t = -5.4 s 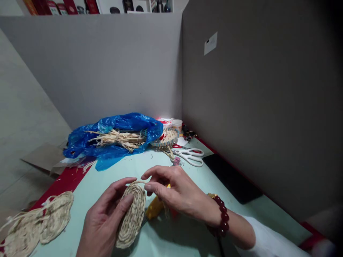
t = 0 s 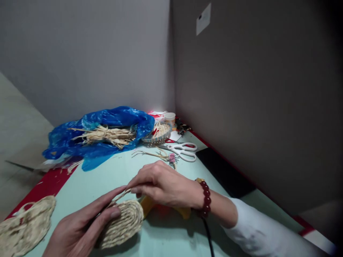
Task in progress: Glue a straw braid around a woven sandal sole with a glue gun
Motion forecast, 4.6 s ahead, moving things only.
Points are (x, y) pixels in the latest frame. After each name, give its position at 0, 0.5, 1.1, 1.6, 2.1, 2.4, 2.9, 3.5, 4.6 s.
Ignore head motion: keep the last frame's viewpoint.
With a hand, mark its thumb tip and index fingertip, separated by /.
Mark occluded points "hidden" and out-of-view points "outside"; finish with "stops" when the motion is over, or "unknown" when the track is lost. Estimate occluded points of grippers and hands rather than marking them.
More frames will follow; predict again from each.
woven straw sandal sole: (122, 223) (108, 214) (87, 205) (86, 199) (94, 200) (96, 201) (101, 201) (104, 192) (115, 211)
straw braid strand: (123, 193) (123, 183) (115, 172) (104, 191) (118, 191) (117, 220) (117, 223) (121, 222) (128, 162)
left hand: (113, 206)/(118, 190) (100, 194)/(105, 191) (72, 190)/(79, 187) (68, 190)/(74, 183) (76, 192)/(90, 173) (76, 196)/(91, 175) (72, 200)/(93, 177) (84, 199)/(92, 187) (100, 189)/(106, 180)
right hand: (129, 193)/(123, 193) (133, 180)/(127, 184) (129, 171)/(123, 173) (112, 208)/(98, 201) (102, 211)/(105, 225) (99, 209)/(102, 229) (103, 207)/(106, 236) (106, 202)/(109, 220) (157, 149)/(148, 150)

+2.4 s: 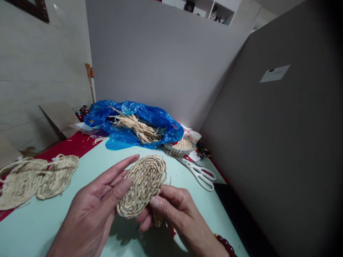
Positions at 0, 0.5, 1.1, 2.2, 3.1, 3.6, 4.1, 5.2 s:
woven straw sandal sole: (141, 186) (144, 188) (147, 181) (142, 202) (136, 198) (133, 196) (140, 211) (140, 225)
straw braid strand: (159, 214) (160, 217) (161, 218) (161, 161) (160, 155) (159, 151) (160, 165) (150, 191)
left hand: (134, 173)/(134, 157) (127, 174)/(131, 160) (137, 178)/(130, 168) (142, 175)/(137, 168) unknown
right hand: (148, 195)/(140, 214) (152, 195)/(143, 223) (154, 192)/(144, 210) (187, 162)/(177, 159) (186, 235)/(182, 230) (200, 174)/(200, 169) (181, 168)/(176, 159) (163, 199)/(152, 190)

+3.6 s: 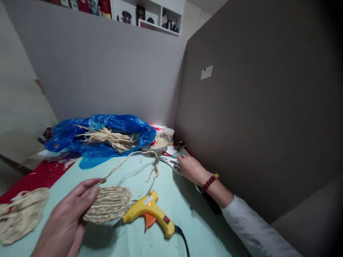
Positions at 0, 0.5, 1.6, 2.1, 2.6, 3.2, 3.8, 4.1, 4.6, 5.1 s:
woven straw sandal sole: (108, 204) (113, 214) (113, 224) (109, 224) (105, 224) (104, 224) (101, 222) (102, 222) (105, 219) (129, 220)
straw braid strand: (128, 158) (130, 169) (120, 195) (124, 193) (119, 198) (115, 197) (113, 201) (112, 202) (113, 199) (128, 198)
left hand: (105, 183)/(102, 177) (107, 187)/(108, 185) (123, 196)/(120, 189) unknown
right hand: (173, 165)/(174, 161) (149, 166)/(145, 160) (132, 197)/(121, 192) (140, 190)/(130, 190) (134, 203)/(121, 202) (124, 205)/(116, 206) (121, 208)/(115, 209) (121, 216)/(113, 211) (118, 212)/(110, 215) (137, 202)/(127, 203)

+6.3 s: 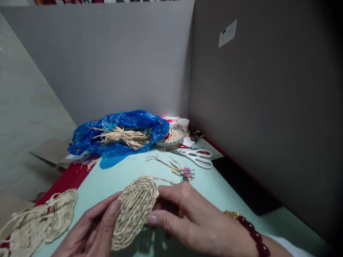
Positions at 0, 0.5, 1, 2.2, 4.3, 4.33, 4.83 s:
woven straw sandal sole: (134, 211) (139, 209) (146, 202) (140, 196) (156, 202) (156, 202) (154, 199)
straw braid strand: (163, 180) (164, 177) (162, 172) (156, 174) (169, 169) stops
right hand: (148, 211)/(156, 221) (150, 196)/(160, 209) (153, 186)/(160, 201) (145, 205)/(150, 207) (161, 177)/(175, 197) (161, 177)/(176, 198) (161, 174)/(166, 191)

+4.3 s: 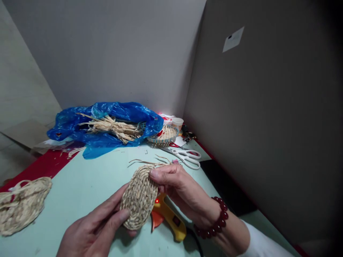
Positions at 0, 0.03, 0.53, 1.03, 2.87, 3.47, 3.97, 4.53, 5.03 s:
woven straw sandal sole: (140, 198) (140, 198) (138, 195) (117, 209) hidden (91, 238) (91, 243) (98, 246) (99, 234)
straw braid strand: (158, 165) (158, 165) (158, 164) (133, 174) hidden (119, 165) (116, 166) (120, 165) (112, 161)
white-handled scissors: (185, 156) (185, 156) (185, 156) (185, 156) (185, 156) (175, 154) (184, 162) (137, 214) (178, 186)
left hand: (126, 201)/(126, 188) (126, 201)/(126, 188) (128, 200)/(121, 185) (101, 192)/(105, 186) unknown
right hand: (149, 172)/(161, 194) (149, 172)/(162, 194) (149, 169)/(152, 187) (134, 206)/(129, 200) (183, 162)/(184, 155) (185, 160)/(185, 153) (204, 164)/(199, 153) (161, 232)/(159, 212) (180, 198)/(179, 183)

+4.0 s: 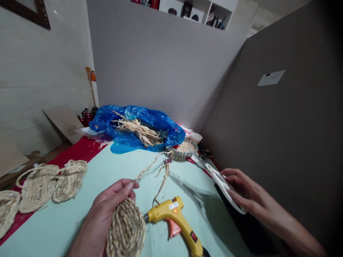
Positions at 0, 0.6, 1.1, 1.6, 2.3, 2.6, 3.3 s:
woven straw sandal sole: (126, 230) (133, 234) (131, 224) (131, 227) (153, 204) (148, 209) (132, 214)
straw braid strand: (148, 167) (153, 168) (144, 162) (147, 159) (157, 167) (156, 172) (154, 169)
white-handled scissors: (220, 182) (183, 217) (207, 203) (193, 184) (196, 184) stops
yellow glue gun: (170, 213) (170, 213) (170, 213) (170, 213) (170, 213) (171, 209) (172, 224)
left hand: (136, 186)/(132, 182) (142, 189)/(136, 180) (131, 185)/(127, 179) (135, 185)/(127, 177) (150, 188)/(141, 182) (148, 187)/(136, 182) (136, 180)/(129, 174)
right hand: (226, 187)/(221, 175) (183, 242)/(180, 221) (199, 214)/(197, 199) (200, 197)/(196, 188) (158, 200)/(157, 209) (175, 221)/(185, 226) (188, 224)/(188, 221)

